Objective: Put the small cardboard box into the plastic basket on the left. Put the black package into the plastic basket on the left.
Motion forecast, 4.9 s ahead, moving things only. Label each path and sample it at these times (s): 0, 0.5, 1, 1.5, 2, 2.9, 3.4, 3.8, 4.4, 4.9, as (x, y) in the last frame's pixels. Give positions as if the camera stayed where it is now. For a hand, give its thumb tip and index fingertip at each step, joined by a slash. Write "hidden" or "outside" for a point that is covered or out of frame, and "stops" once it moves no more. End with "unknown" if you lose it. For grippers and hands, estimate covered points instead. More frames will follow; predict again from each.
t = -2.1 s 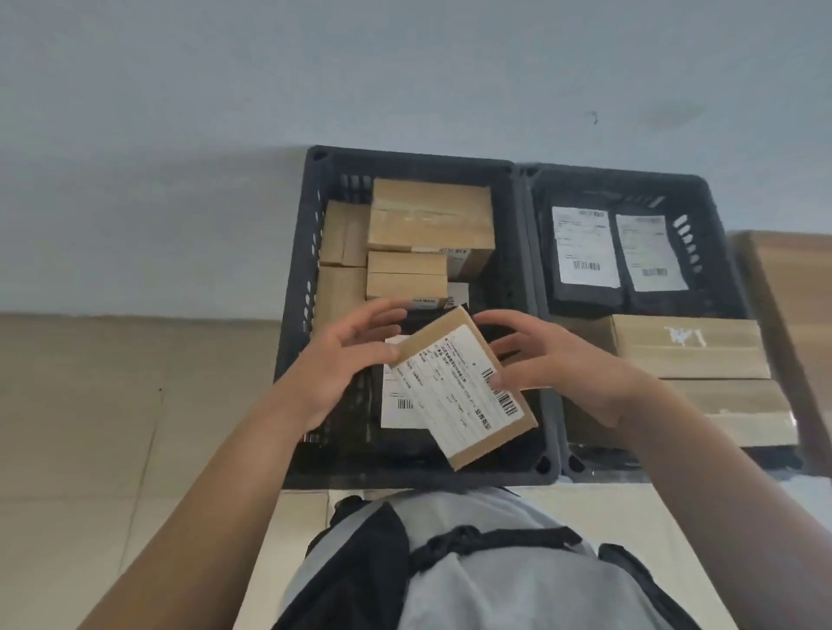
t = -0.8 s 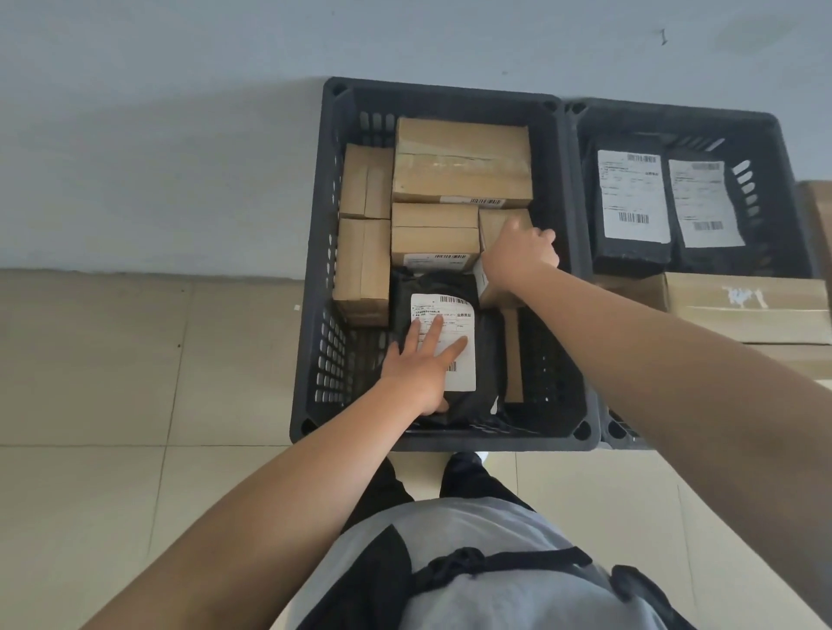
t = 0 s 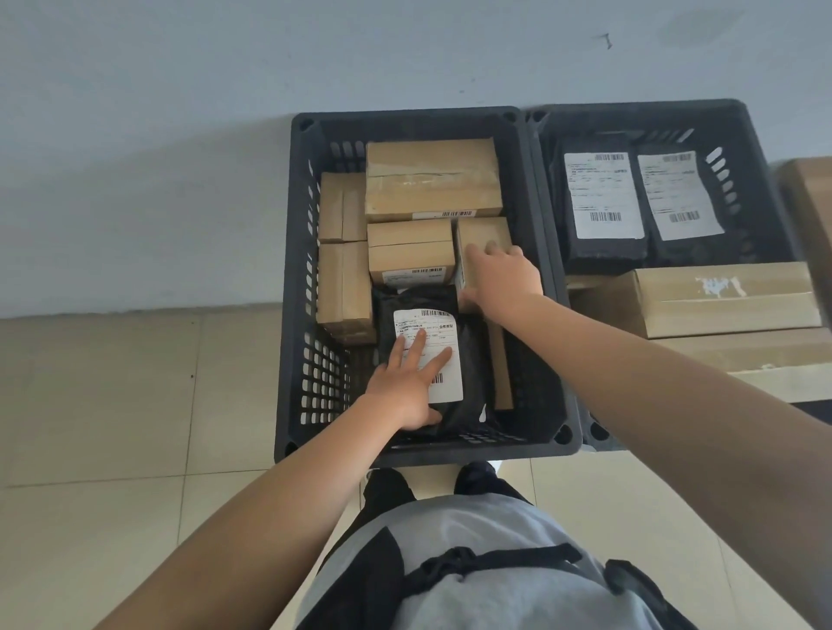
left hand: (435, 413)/(446, 345) (443, 393)/(443, 339) (440, 374)/(446, 353) (535, 475)/(554, 472) outside outside outside outside outside outside
right hand: (465, 291)/(476, 259) (461, 291)/(473, 259) (515, 354)/(501, 339) (620, 515)/(594, 501) outside outside outside outside outside outside

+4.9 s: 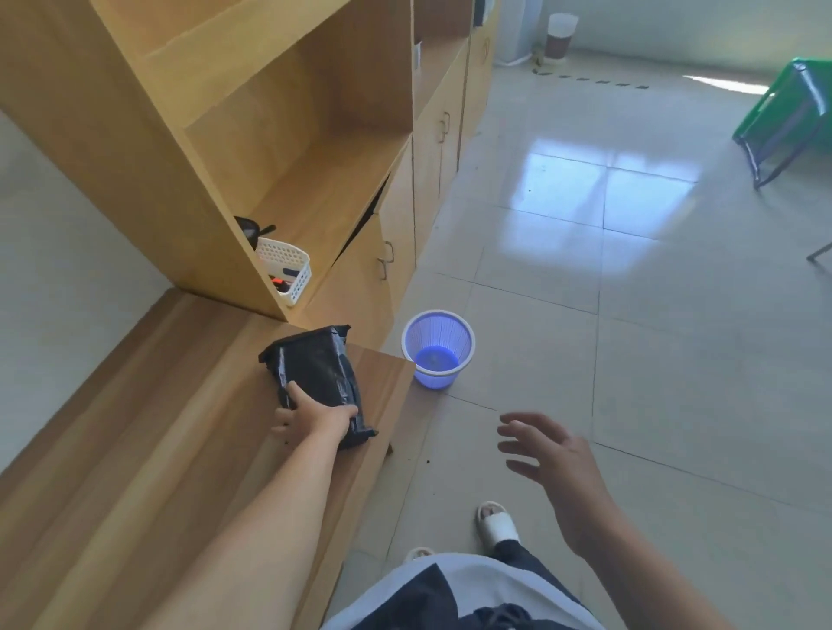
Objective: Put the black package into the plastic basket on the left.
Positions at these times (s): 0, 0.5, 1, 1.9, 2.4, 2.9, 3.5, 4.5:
black plastic package with white label: (316, 383) (343, 384) (365, 521) outside outside outside hidden outside
left hand: (354, 412)/(289, 387) (370, 426)/(378, 413) outside/(425, 612) unknown
right hand: (512, 432)/(499, 429) (439, 360)/(417, 358) (486, 505)/(426, 522) outside unknown

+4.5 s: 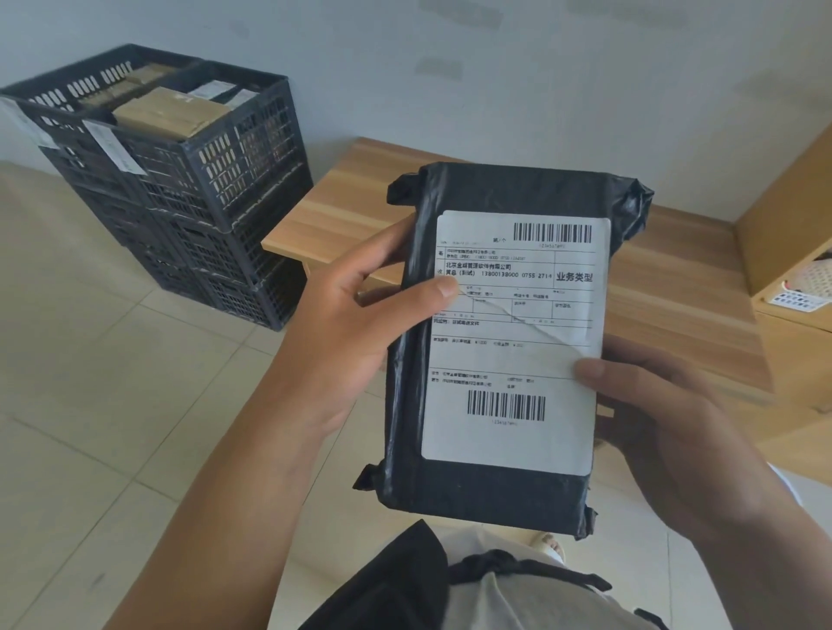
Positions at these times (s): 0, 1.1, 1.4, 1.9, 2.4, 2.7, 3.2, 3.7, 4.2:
black plastic package with white label: (501, 348) (175, 204) (91, 183) outside outside outside (49, 79) (86, 102) (98, 111)
left hand: (450, 287)/(449, 221) (132, 216)/(111, 196) (52, 200)/(31, 190) outside outside outside (29, 67)/(38, 69) (72, 89)/(85, 95) (79, 107)/(98, 106)
right hand: (587, 371)/(541, 333) (213, 189)/(201, 196) (126, 164)/(117, 174) outside (2, 81)/(3, 90) (14, 56)/(5, 59) (69, 77)/(67, 87) (99, 100)/(103, 108) (108, 115)/(110, 114)

